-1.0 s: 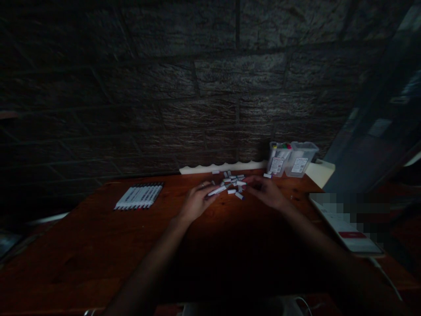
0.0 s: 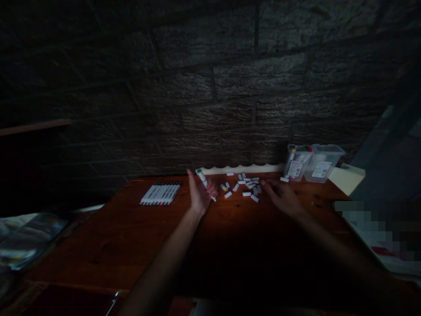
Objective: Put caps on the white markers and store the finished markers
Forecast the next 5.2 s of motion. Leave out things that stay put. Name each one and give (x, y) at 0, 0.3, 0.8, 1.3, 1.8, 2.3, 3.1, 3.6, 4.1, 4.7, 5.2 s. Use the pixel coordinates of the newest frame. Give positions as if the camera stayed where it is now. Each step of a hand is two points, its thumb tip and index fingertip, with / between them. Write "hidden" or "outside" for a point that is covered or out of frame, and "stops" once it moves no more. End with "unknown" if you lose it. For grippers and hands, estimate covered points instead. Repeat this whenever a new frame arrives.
white marker: (208, 187) (207, 192) (206, 188) (210, 191) (212, 190) (210, 195) (218, 191) (223, 191) (227, 192) (223, 184) (230, 188)
white cap with green end: (201, 175) (198, 181) (197, 176) (208, 174) (212, 174) (204, 182) (213, 174) (221, 174) (220, 175) (208, 172) (215, 177)
left hand: (191, 170)/(207, 189) (190, 171)/(201, 192) (189, 169)/(205, 185) (210, 171)/(215, 173) (214, 172)/(219, 176) (201, 171)/(206, 190) (215, 176)/(221, 177) (227, 182)/(226, 177) (229, 183)/(225, 179) (219, 177)/(216, 174) (228, 183)/(227, 179)
right hand: (263, 184)/(259, 187) (262, 185)/(259, 191) (264, 186)/(260, 190) (268, 184)/(264, 188) (264, 189)/(258, 178) (262, 188)/(260, 185) (261, 190)/(255, 183) (262, 191)/(253, 180) (260, 190)/(255, 185) (243, 207)/(240, 204) (246, 202)/(243, 195)

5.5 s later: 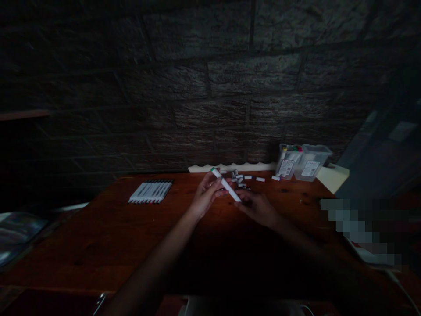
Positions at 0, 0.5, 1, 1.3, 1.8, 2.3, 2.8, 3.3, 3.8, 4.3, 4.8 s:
white marker: (226, 185) (231, 187) (240, 192) (239, 195) (230, 204) (230, 209) (227, 209) (231, 206) (232, 208) (237, 191) (239, 192)
white cap with green end: (216, 173) (218, 179) (226, 189) (225, 192) (217, 204) (216, 210) (213, 209) (217, 203) (218, 205) (224, 185) (225, 188)
white marker cap: (237, 198) (247, 196) (255, 196) (253, 198) hidden hidden hidden (246, 209) (247, 211) (250, 197) (252, 198)
left hand: (221, 179)/(221, 171) (217, 177)/(219, 180) (232, 196)/(229, 198) (230, 199)/(232, 188) (206, 174)/(219, 174) (200, 174)/(218, 173) (195, 173)/(213, 170) (204, 176)/(222, 172) (211, 182)/(227, 174) (204, 172)/(212, 171) (223, 184)/(225, 185)
right hand: (237, 204)/(232, 195) (240, 196)/(235, 192) (254, 177)/(244, 185) (245, 186)/(242, 192) (235, 197)/(235, 204) (234, 199)/(233, 207) (231, 208)/(232, 213) (234, 210)/(233, 216) (233, 211)/(235, 219) (240, 198)/(237, 197) (241, 198)/(238, 192)

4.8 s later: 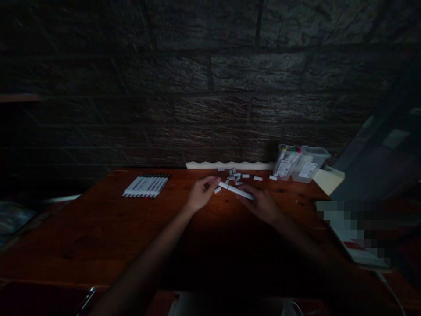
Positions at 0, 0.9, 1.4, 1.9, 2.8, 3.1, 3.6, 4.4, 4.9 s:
white marker: (236, 190) (231, 198) (228, 203) (228, 199) (229, 200) (234, 188) (260, 183) (265, 183) (274, 188)
white cap with green end: (223, 185) (216, 196) (215, 200) (213, 195) (217, 197) (224, 183) (264, 167) (266, 163) (283, 172)
white marker cap: (249, 197) (246, 201) (242, 207) (242, 203) (241, 203) (245, 195) (257, 198) (265, 202) (266, 205)
left hand: (220, 181)/(222, 183) (195, 166)/(209, 165) (207, 178)/(223, 169) (200, 170)/(216, 164) (204, 174)/(217, 166) (202, 170)/(211, 166) (194, 168)/(203, 166) (197, 169)/(205, 167) (198, 170)/(206, 167)
right hand: (238, 196)/(235, 190) (234, 204)/(230, 198) (230, 208)/(227, 209) (230, 203)/(227, 201) (232, 205)/(227, 200) (239, 197)/(235, 193) (271, 168)/(256, 183) (267, 167)/(260, 167) (288, 163)/(278, 179)

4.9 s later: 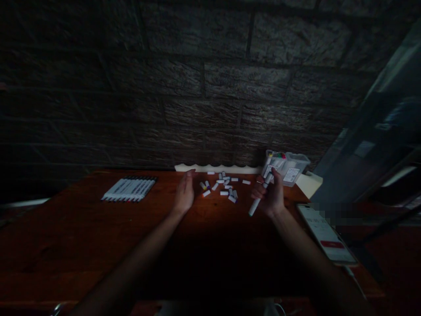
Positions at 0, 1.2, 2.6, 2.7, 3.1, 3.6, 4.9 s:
white marker: (261, 192) (259, 190) (258, 195) (257, 193) (255, 194) (254, 196) (258, 193)
white cap with green end: (270, 177) (266, 177) (265, 183) (263, 179) (260, 180) (261, 182) (268, 180)
white marker cap: (253, 209) (250, 207) (250, 210) (251, 209) (250, 208) (246, 209) (226, 232)
left hand: (188, 173)/(196, 171) (190, 174)/(197, 170) (193, 175)/(198, 171) (192, 175)/(198, 171) (192, 174)/(197, 170) (193, 174)/(197, 170) (227, 237)/(232, 232)
right hand: (274, 169)/(265, 184) (273, 168)/(257, 183) (269, 170)/(259, 185) (268, 169)/(258, 182) (264, 170)/(255, 178) (263, 172)/(255, 184) (274, 170)/(264, 181)

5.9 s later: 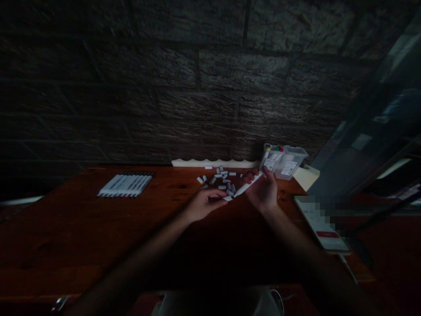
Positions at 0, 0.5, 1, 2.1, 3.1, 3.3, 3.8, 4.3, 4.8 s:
white marker: (247, 185) (237, 180) (242, 179) (241, 168) (241, 171) (239, 170) (243, 172) (244, 173) (242, 169)
white cap with green end: (259, 175) (255, 172) (257, 172) (241, 152) (235, 157) (233, 158) (239, 158) (241, 157) (238, 155)
white marker cap: (228, 198) (221, 188) (224, 188) (241, 187) (246, 184) (245, 184) (247, 186) (247, 190) (247, 183)
left hand: (228, 203)/(229, 198) (220, 193)/(219, 189) (220, 193)/(221, 188) (187, 171)/(189, 170) (189, 173)/(191, 171) stops
right hand: (262, 167)/(260, 176) (245, 171)/(243, 175) (232, 188)/(231, 182) (238, 179)/(235, 178) (244, 173)/(239, 178) (243, 174)/(238, 177) (246, 171)/(237, 176) stops

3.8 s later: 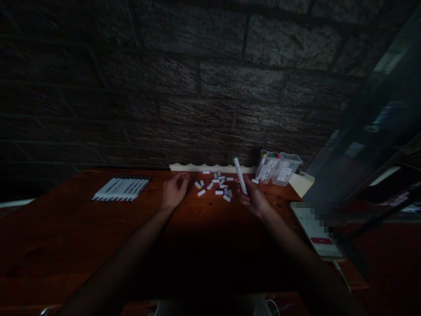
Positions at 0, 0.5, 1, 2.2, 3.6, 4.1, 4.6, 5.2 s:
right hand: (244, 176)/(235, 181) (244, 176)/(237, 178) (243, 177)/(236, 178) (248, 174)/(238, 179) (241, 178)/(235, 180) (235, 183)/(233, 184) (243, 177)/(234, 182) (244, 176)/(238, 184)

